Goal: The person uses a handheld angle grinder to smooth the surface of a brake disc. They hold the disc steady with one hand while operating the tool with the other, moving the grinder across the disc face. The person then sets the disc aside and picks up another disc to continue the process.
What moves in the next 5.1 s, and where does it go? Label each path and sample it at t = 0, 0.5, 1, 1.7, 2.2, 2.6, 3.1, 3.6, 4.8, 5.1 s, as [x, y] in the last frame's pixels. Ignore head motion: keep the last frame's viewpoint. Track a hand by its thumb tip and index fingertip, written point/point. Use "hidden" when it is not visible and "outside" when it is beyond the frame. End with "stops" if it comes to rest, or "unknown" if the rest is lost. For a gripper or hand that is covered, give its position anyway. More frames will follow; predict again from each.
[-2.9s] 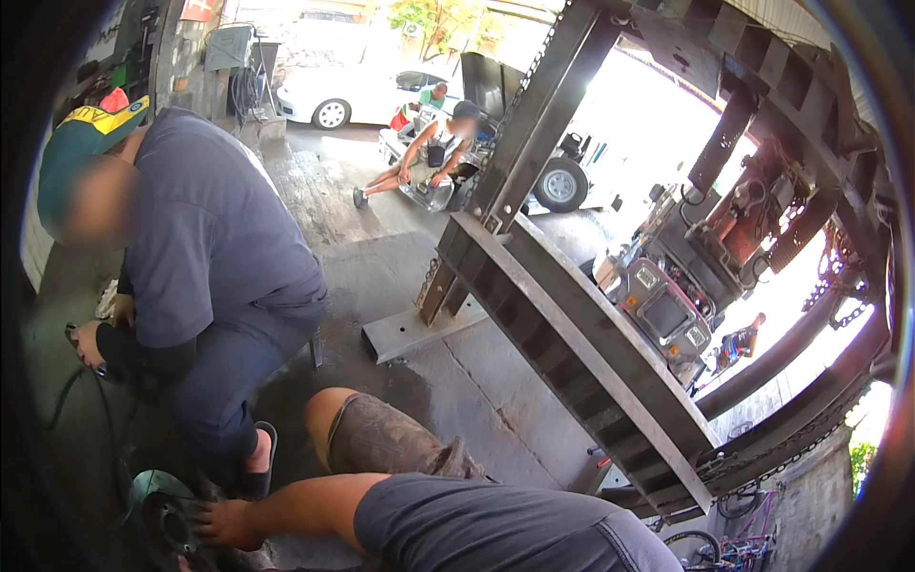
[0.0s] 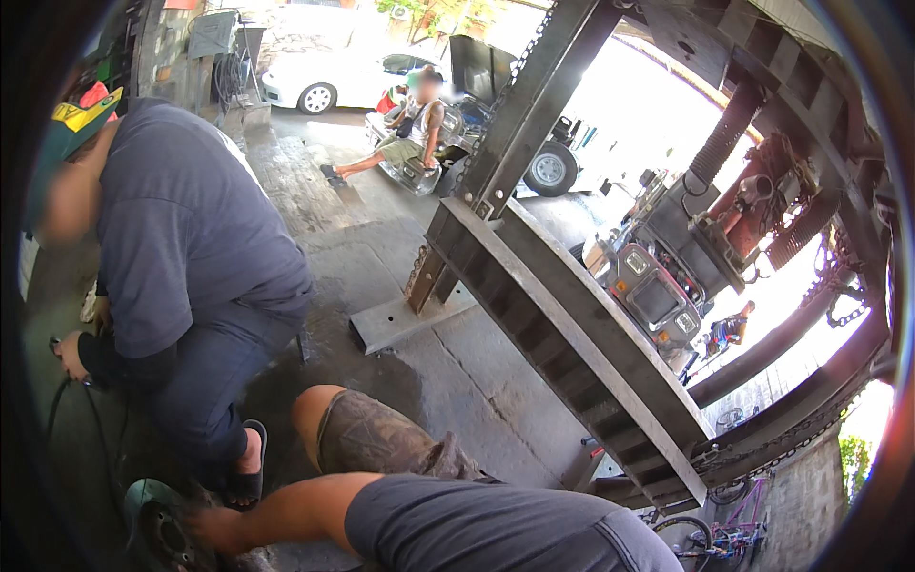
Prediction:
right hand: [214, 549]/[201, 541] [219, 558]/[205, 551] [227, 555]/[222, 553] [247, 544]/[228, 562] [243, 530]/[227, 548] [218, 513]/[192, 516] [227, 529]/[200, 529] [218, 515]/[191, 517] [216, 519]/[190, 522] [208, 500]/[179, 493]

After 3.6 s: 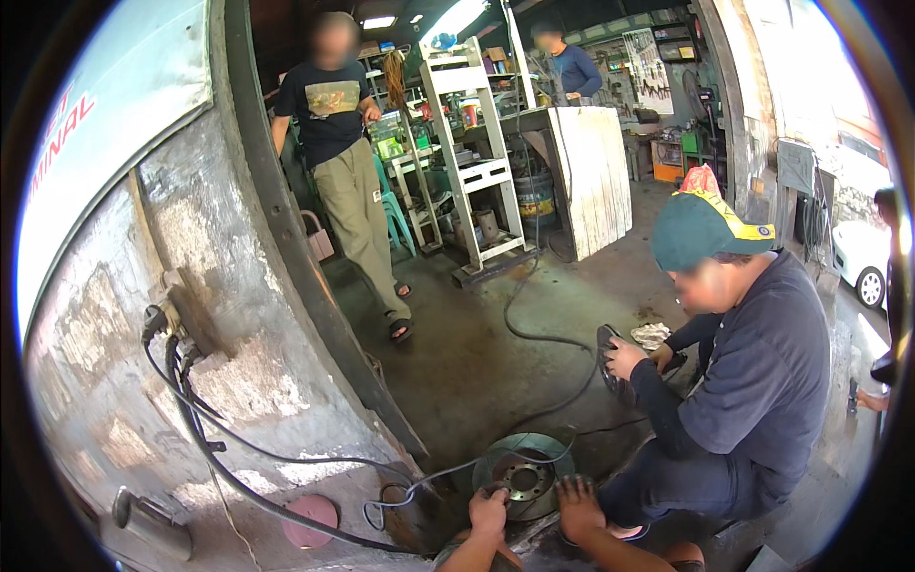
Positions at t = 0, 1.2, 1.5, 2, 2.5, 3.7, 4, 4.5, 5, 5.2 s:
left hand: [505, 491]/[504, 486] [510, 486]/[500, 482] [512, 482]/[509, 475] [511, 489]/[511, 485] [508, 491]/[509, 486] [490, 487]/[483, 479] stops
right hand: [558, 514]/[548, 490] [553, 511]/[542, 489] [566, 501]/[563, 476] [571, 506]/[569, 481] [556, 519]/[545, 495] [548, 527]/[535, 505] [561, 516]/[548, 495] stops

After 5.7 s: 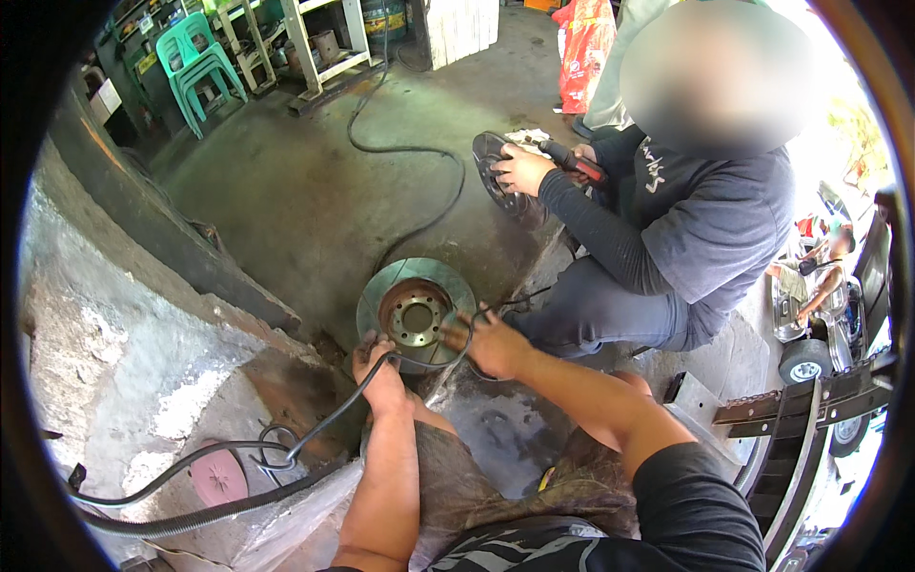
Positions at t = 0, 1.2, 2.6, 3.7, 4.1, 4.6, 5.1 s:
small abrasive sanding pad: hidden [465, 354] [452, 361] [482, 333] [470, 358] [470, 351] [475, 344]
right hand: [472, 350]/[448, 329] [470, 380]/[450, 354] [463, 394]/[436, 372] [474, 375]/[458, 348] [473, 385]/[453, 358] [469, 386]/[448, 359] [472, 380]/[455, 350]

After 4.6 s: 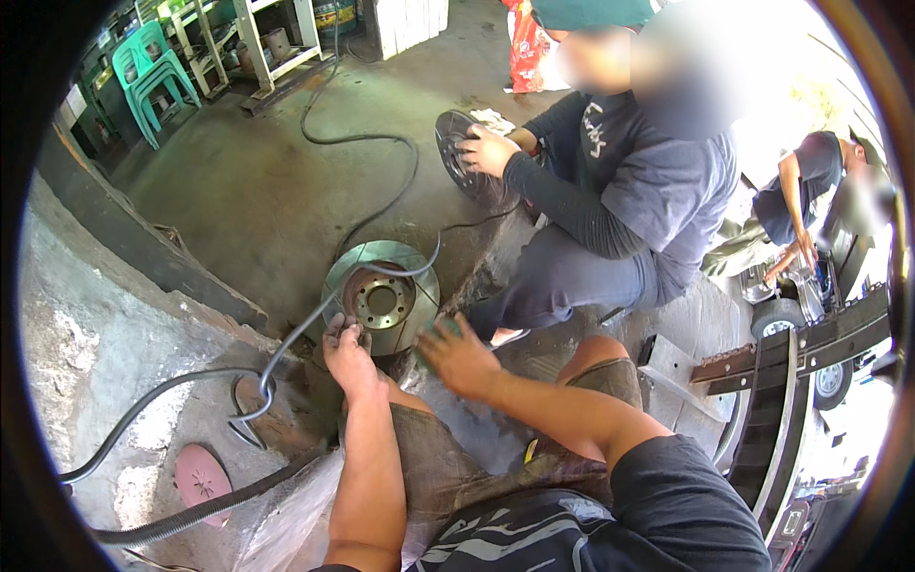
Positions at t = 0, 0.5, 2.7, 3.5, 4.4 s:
small abrasive sanding pad: [440, 330] [445, 323] [422, 325] [419, 325] hidden
right hand: [443, 366]/[419, 341] [445, 359]/[426, 331] [445, 332]/[416, 307] [438, 349]/[411, 324] [433, 349]/[406, 327]

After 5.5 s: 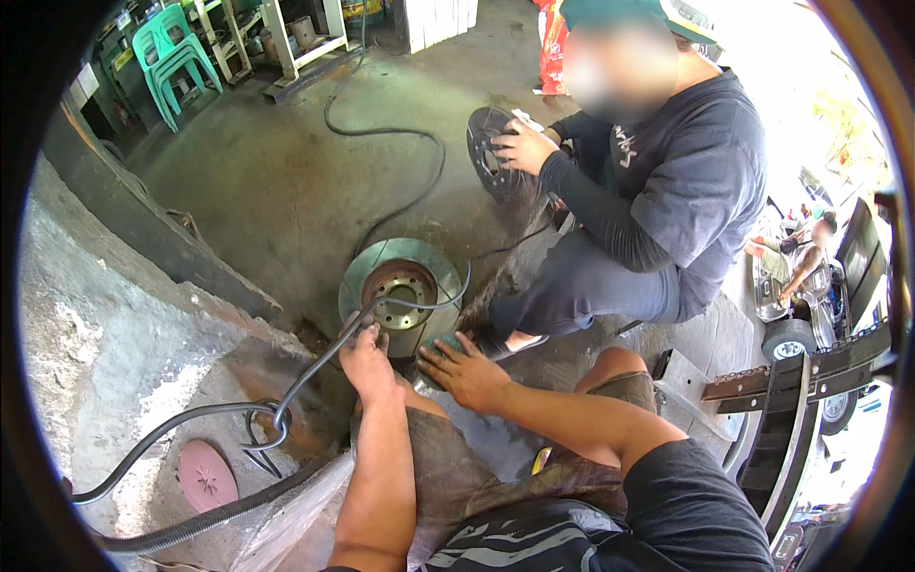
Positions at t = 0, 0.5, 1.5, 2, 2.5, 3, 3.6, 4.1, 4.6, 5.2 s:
slotted steel brake disc: [400, 296] [401, 297] [396, 294] [404, 295] [404, 295] [404, 295] [407, 296] [388, 291] [383, 286] [548, 462]
small abrasive sanding pad: [439, 350] [468, 324] [509, 379] hidden hidden hidden hidden hidden hidden outside
left hand: [369, 330]/[357, 315] [386, 326]/[372, 309] [433, 357]/[407, 311] [495, 412]/[492, 405] [513, 425]/[518, 420] [518, 422]/[521, 418] [519, 424]/[518, 419] [525, 448]/[519, 443] [552, 503]/[540, 490] outside
right hand: [454, 369]/[429, 345] [483, 364]/[462, 324] [525, 395]/[508, 384] [521, 370]/[498, 346] [455, 375]/[419, 362] [475, 351]/[448, 317] [469, 337]/[470, 299] [425, 285]/[418, 290] [407, 275]/[400, 279] [579, 423]/[552, 410]

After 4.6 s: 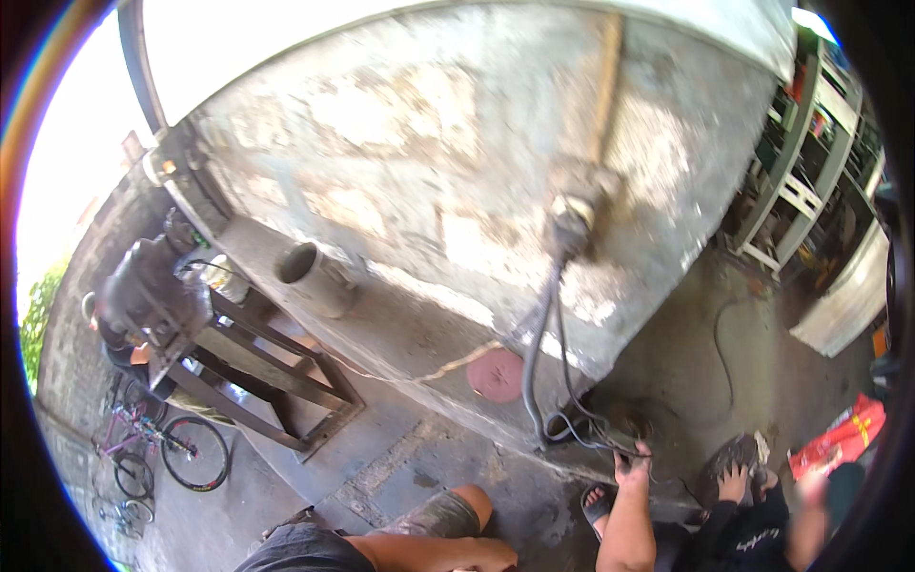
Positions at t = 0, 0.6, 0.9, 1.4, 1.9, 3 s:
slotted steel brake disc: [626, 426] [560, 560] outside [275, 543] [305, 548] [311, 532]
small abrasive sanding pad: hidden [372, 516] [355, 540] hidden hidden hidden
left hand: [506, 571]/[513, 563] [396, 533]/[382, 525] [337, 524]/[377, 537] [254, 562]/[273, 560] outside [282, 563]/[302, 565]
right hand: [639, 441]/[634, 436] [592, 566]/[589, 553] outside/[469, 567] [249, 489]/[271, 496] [268, 494]/[285, 503] [282, 487]/[293, 494]

